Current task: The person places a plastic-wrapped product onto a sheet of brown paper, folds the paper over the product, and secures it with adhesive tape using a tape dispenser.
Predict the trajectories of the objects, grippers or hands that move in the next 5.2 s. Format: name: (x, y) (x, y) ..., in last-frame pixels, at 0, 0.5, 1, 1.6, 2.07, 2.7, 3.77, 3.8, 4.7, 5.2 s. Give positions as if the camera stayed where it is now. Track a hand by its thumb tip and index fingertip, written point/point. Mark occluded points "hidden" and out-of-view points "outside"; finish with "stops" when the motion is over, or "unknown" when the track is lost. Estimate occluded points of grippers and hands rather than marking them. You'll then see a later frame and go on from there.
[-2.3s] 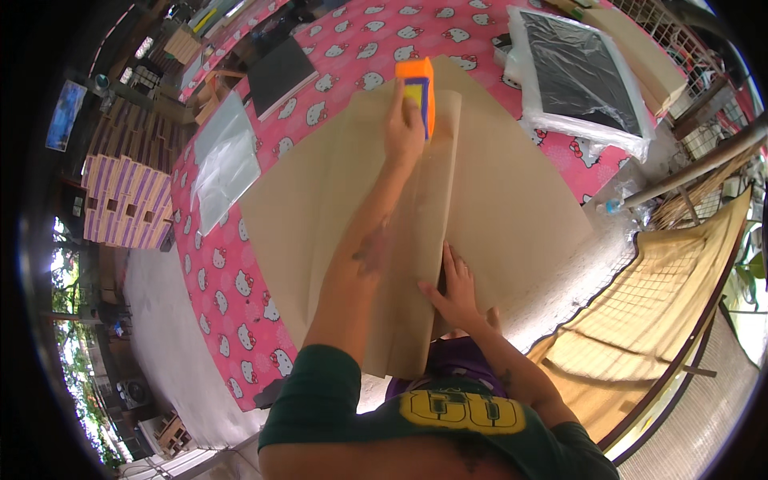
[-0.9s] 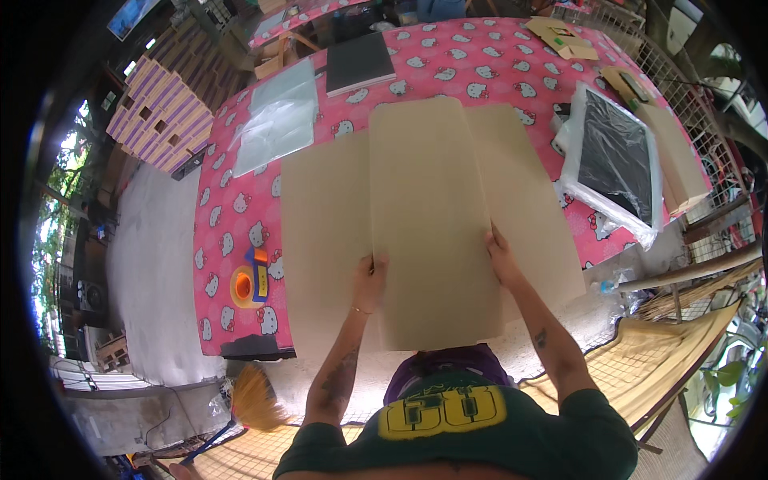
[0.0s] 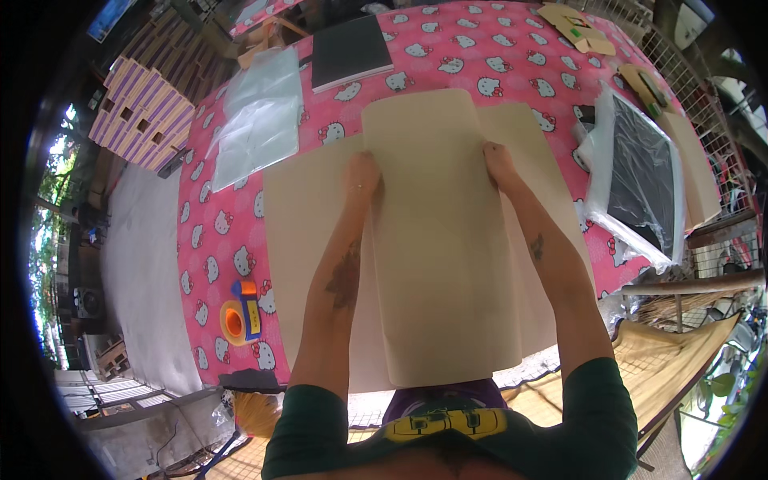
brown paper-wrapped package: (437, 228) (438, 234) (437, 246) (435, 229) (431, 233) (438, 249) (434, 235) (437, 236) (444, 236) (438, 245)
left hand: (370, 152)/(366, 163) (378, 273)/(379, 275) (381, 314)/(380, 308) (377, 226)/(376, 233) (360, 171)/(356, 178) (394, 321)/(386, 292) (410, 347)/(414, 334) (406, 347)/(410, 334) (449, 377)/(439, 352) (516, 335)/(499, 315)
right hand: (481, 144)/(479, 151) (504, 238)/(500, 229) (471, 379)/(475, 358) (408, 358)/(414, 337) (400, 362)/(405, 338) (388, 353)/(395, 333) (451, 316)/(453, 295) (455, 315)/(455, 295) (444, 345)/(445, 324) (516, 290)/(490, 275)

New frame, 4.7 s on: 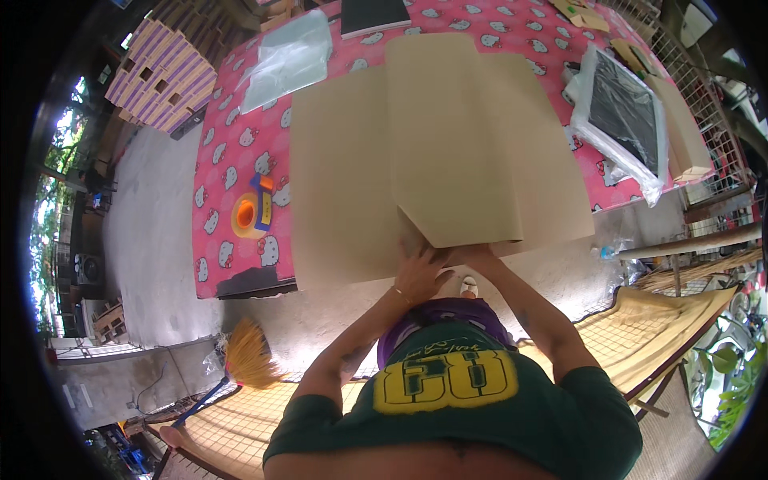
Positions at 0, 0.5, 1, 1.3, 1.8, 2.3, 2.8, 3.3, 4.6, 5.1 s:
left hand: (451, 275)/(443, 249) (517, 240)/(500, 217) (509, 245)/(502, 226) (482, 225)/(474, 211) (465, 225)/(465, 206) (462, 229)/(457, 214) (477, 227)/(477, 211) (459, 255)/(457, 246) (402, 206)/(412, 207) (431, 213)/(429, 198)
right hand: (447, 248)/(449, 229) (515, 188)/(490, 164) (489, 201)/(485, 168) (494, 201)/(508, 157) (480, 233)/(483, 209) (457, 258)/(461, 240) (498, 182)/(480, 196) (462, 285)/(448, 297) (398, 190)/(393, 186) (427, 173)/(419, 152)

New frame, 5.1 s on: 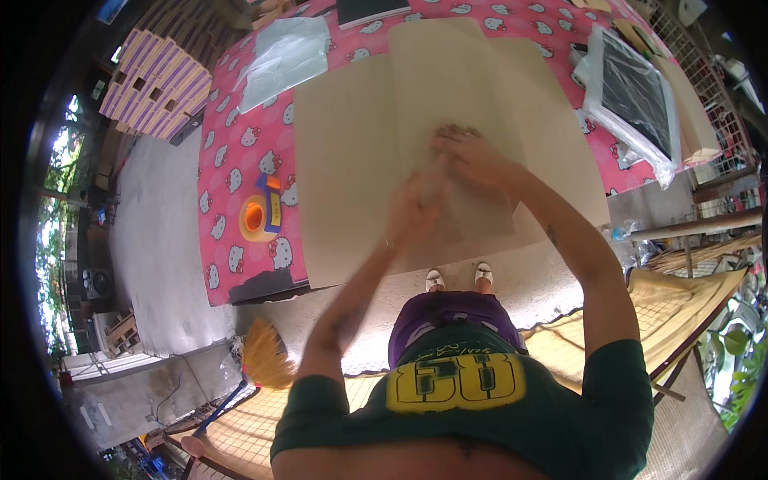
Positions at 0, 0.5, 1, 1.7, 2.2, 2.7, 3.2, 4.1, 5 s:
orange and blue tape dispenser: (260, 211) (260, 211) (260, 211) (260, 211) (260, 211) (260, 211) (260, 211) (260, 211) (513, 139)
brown paper-wrapped package: (450, 122) (445, 114) (454, 112) (452, 118) (453, 117) (452, 116) (458, 100) (451, 108) (459, 95)
left hand: (447, 206)/(444, 191) (437, 199)/(439, 158) (437, 194)/(439, 156) (431, 223)/(436, 198) (448, 218)/(455, 207) (449, 194)/(450, 187) (458, 183)/(449, 178) (442, 169)/(430, 159) (506, 135)/(511, 116)
right hand: (439, 164)/(429, 143) (466, 196)/(449, 151) (480, 214)/(475, 186) (474, 219)/(467, 195) (480, 211)/(469, 195) (495, 197)/(493, 172) (482, 178)/(491, 168) (477, 186)/(510, 167) (473, 180)/(517, 166)

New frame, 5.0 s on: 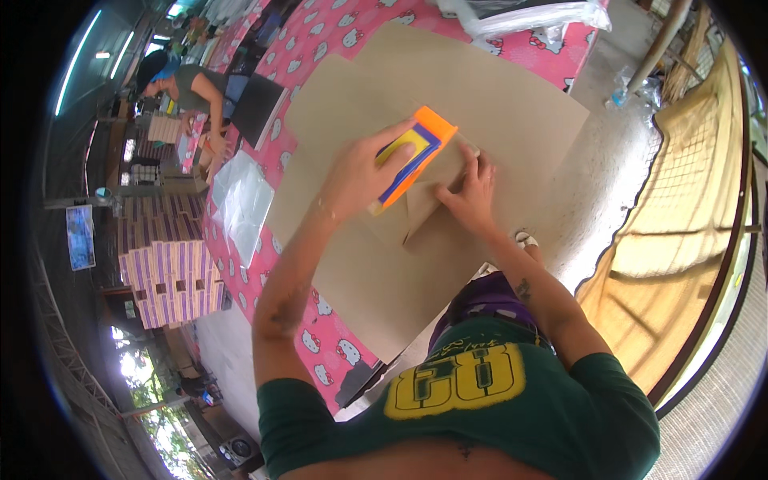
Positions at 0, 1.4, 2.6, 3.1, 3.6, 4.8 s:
orange and blue tape dispenser: (406, 158) (309, 284) (331, 348) stops
brown paper-wrapped package: (366, 134) (380, 146) (371, 137) (350, 126) (290, 125) (308, 117)
left hand: (409, 149)/(405, 123) (313, 291)/(302, 274) (331, 158)/(328, 160) (297, 166)/(306, 158) (238, 219)/(246, 190) (255, 207)/(261, 183)
right hand: (439, 189)/(465, 144) (438, 194)/(446, 146) (421, 117)/(418, 90) (374, 65)/(371, 57) (379, 4)/(346, 23) (372, 21)/(356, 42)

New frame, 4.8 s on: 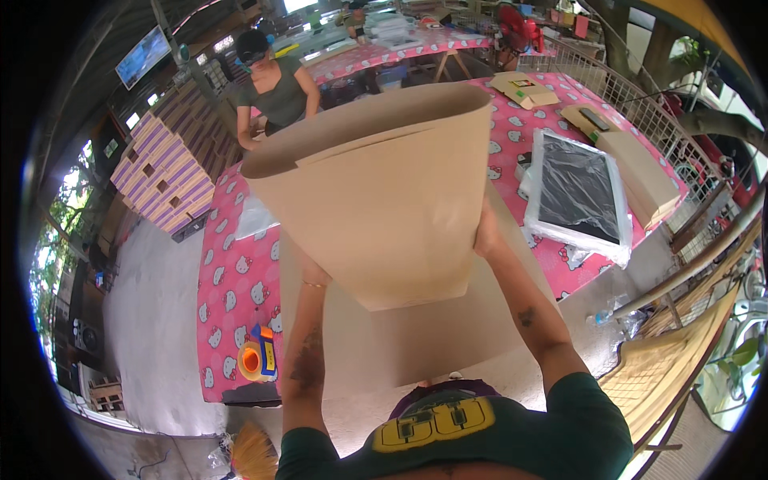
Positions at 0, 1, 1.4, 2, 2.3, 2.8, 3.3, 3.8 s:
brown paper-wrapped package: (390, 204) (269, 268) (330, 162) (409, 272) (408, 273) (410, 275) stops
left hand: (302, 223)/(318, 210) (275, 338)/(229, 319) (301, 234)/(288, 211) (354, 300)/(360, 279) (372, 297)/(372, 274) (377, 273)/(382, 265) (366, 273)/(373, 266) (378, 340)/(381, 329)
right hand: (479, 182)/(456, 182) (322, 225)/(300, 220) (428, 130)/(400, 128) (446, 244)/(442, 222) (427, 280)/(430, 258) (365, 373)/(379, 347) (411, 324)/(419, 317) (422, 327)/(431, 318)

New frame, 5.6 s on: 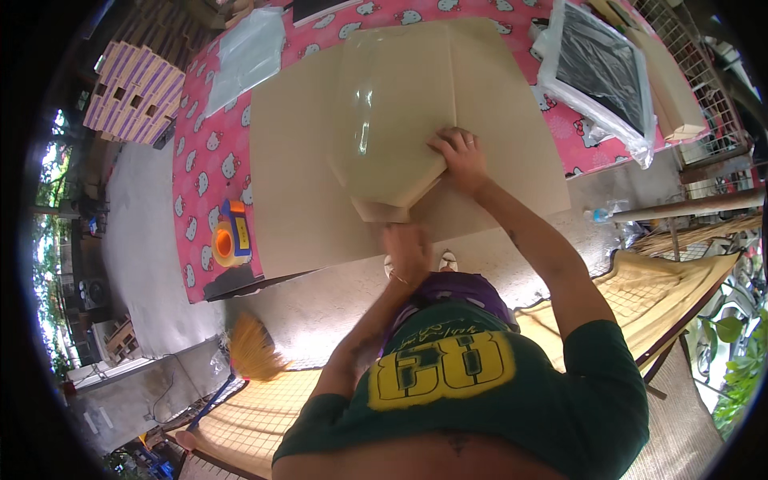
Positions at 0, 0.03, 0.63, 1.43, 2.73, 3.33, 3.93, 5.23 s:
left hand: (427, 228)/(419, 215) (439, 229)/(431, 213) (431, 193)/(425, 180) (414, 213)/(422, 196) (345, 148)/(362, 161) (414, 256)/(421, 262) (388, 47)/(384, 29) (368, 171)/(394, 167)
right hand: (438, 170)/(430, 139) (437, 170)/(429, 140) (422, 205)/(445, 171) (449, 185)/(441, 189) (345, 159)/(354, 143) (355, 157)/(358, 144) (399, 44)/(403, 25) (415, 171)/(412, 129)

